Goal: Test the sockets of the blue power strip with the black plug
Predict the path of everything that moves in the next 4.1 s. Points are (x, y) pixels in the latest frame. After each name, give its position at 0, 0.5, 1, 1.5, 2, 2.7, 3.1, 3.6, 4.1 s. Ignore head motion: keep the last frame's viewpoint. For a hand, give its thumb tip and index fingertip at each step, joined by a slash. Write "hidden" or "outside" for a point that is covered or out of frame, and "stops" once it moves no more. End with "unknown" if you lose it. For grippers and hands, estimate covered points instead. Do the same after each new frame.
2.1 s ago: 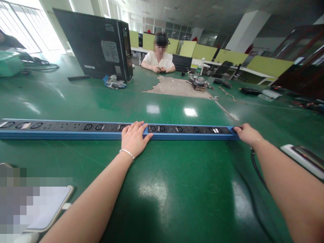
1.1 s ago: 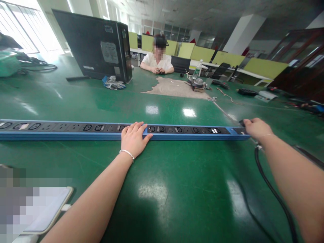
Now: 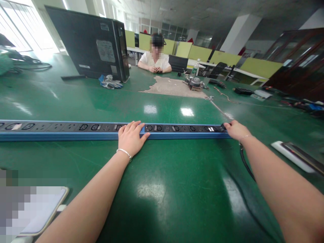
black power plug with cable: (225, 126) (224, 127) (224, 128) (224, 128) (226, 121) (203, 126) stops

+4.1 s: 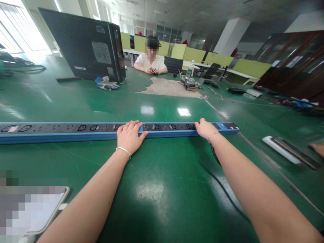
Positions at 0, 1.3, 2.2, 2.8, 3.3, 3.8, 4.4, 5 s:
black power plug with cable: (197, 125) (175, 122) (166, 124) (165, 125) (165, 126) (166, 125) (166, 124) (155, 120)
left hand: (147, 131)/(143, 124) (147, 132)/(143, 124) (146, 132)/(143, 124) (147, 132)/(143, 124) (146, 132)/(143, 124) (146, 131)/(139, 121) (139, 132)/(130, 123) (140, 131)/(131, 121)
right hand: (196, 122)/(199, 124) (175, 120)/(175, 123) (166, 119)/(167, 121) (164, 123)/(165, 123) (164, 122)/(166, 123) (164, 122)/(166, 123) (165, 122)/(167, 124) (155, 114)/(157, 117)

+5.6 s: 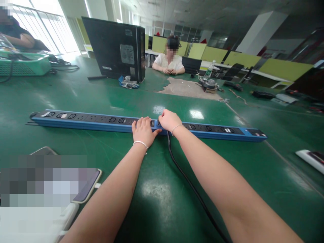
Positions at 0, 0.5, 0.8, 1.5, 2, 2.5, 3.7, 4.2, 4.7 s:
black power plug with cable: (160, 121) (160, 122) (159, 123) (158, 124) (158, 121) (160, 122) (161, 123) (160, 122) (140, 100)
left hand: (159, 129)/(151, 120) (159, 129)/(151, 120) (156, 129)/(152, 120) (153, 128)/(151, 120) (154, 123)/(156, 120) (162, 123)/(157, 121) (163, 122)/(160, 120) (163, 123)/(159, 120) (145, 96)/(137, 97)
right hand: (161, 117)/(161, 118) (160, 119)/(160, 118) (157, 120)/(158, 118) (155, 119)/(156, 119) (157, 119)/(157, 120) (165, 120)/(160, 121) (169, 132)/(168, 124) stops

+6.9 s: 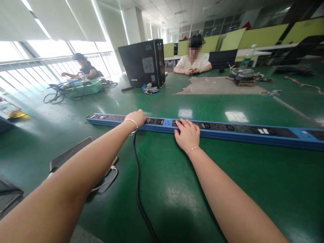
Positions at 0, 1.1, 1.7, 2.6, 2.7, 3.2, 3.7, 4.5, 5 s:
black power plug with cable: (142, 119) (139, 100) (166, 119) (165, 121) (165, 121) (166, 121) (166, 121) (166, 121) (191, 119)
left hand: (146, 117)/(140, 116) (142, 99)/(135, 102) (167, 115)/(162, 122) (169, 119)/(163, 123) (169, 119)/(164, 118) (170, 118)/(165, 117) (170, 118)/(165, 117) (171, 117)/(165, 116) (192, 114)/(185, 122)
right hand: (176, 129)/(176, 122) (191, 131)/(192, 123) (191, 130)/(191, 123) (191, 131)/(191, 123) (191, 131)/(191, 123) (191, 130)/(191, 123) (191, 131)/(191, 123) (204, 134)/(212, 121) (203, 133)/(211, 121)

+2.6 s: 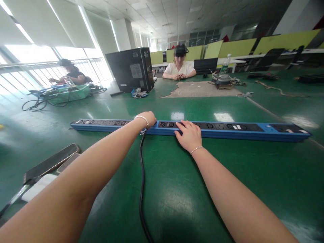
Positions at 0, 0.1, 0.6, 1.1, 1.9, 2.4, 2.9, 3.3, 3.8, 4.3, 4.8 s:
black power plug with cable: (152, 123) (152, 123) (153, 123) (153, 123) (153, 123) (175, 119) (179, 121) (181, 122) (181, 124) stops
left hand: (155, 121)/(150, 125) (155, 121)/(151, 121) (156, 120)/(152, 120) (156, 120)/(152, 119) (157, 119)/(152, 119) (175, 115)/(170, 123) (180, 120)/(175, 126) (182, 124)/(181, 122) (183, 123)/(179, 119) (185, 123)/(180, 120) (175, 118)/(171, 119)
right hand: (176, 131)/(176, 124) (176, 131)/(176, 124) (176, 131)/(176, 124) (176, 131)/(177, 124) (188, 133)/(195, 121) (188, 133)/(195, 121) unknown

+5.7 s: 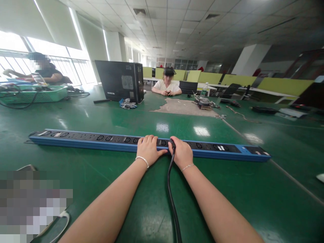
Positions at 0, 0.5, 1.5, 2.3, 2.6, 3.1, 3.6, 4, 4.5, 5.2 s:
black power plug with cable: (172, 144) (173, 144) (214, 143) (213, 146) (213, 147) (235, 140) (242, 146) (240, 146) stops
right hand: (171, 144)/(171, 139) (171, 142)/(171, 137) (212, 141)/(211, 138) (209, 147)/(208, 141) (209, 146)/(208, 141) (235, 142)/(232, 138) (242, 146)/(239, 144) (240, 146)/(238, 143) (241, 145)/(237, 143) (237, 147)/(234, 145)

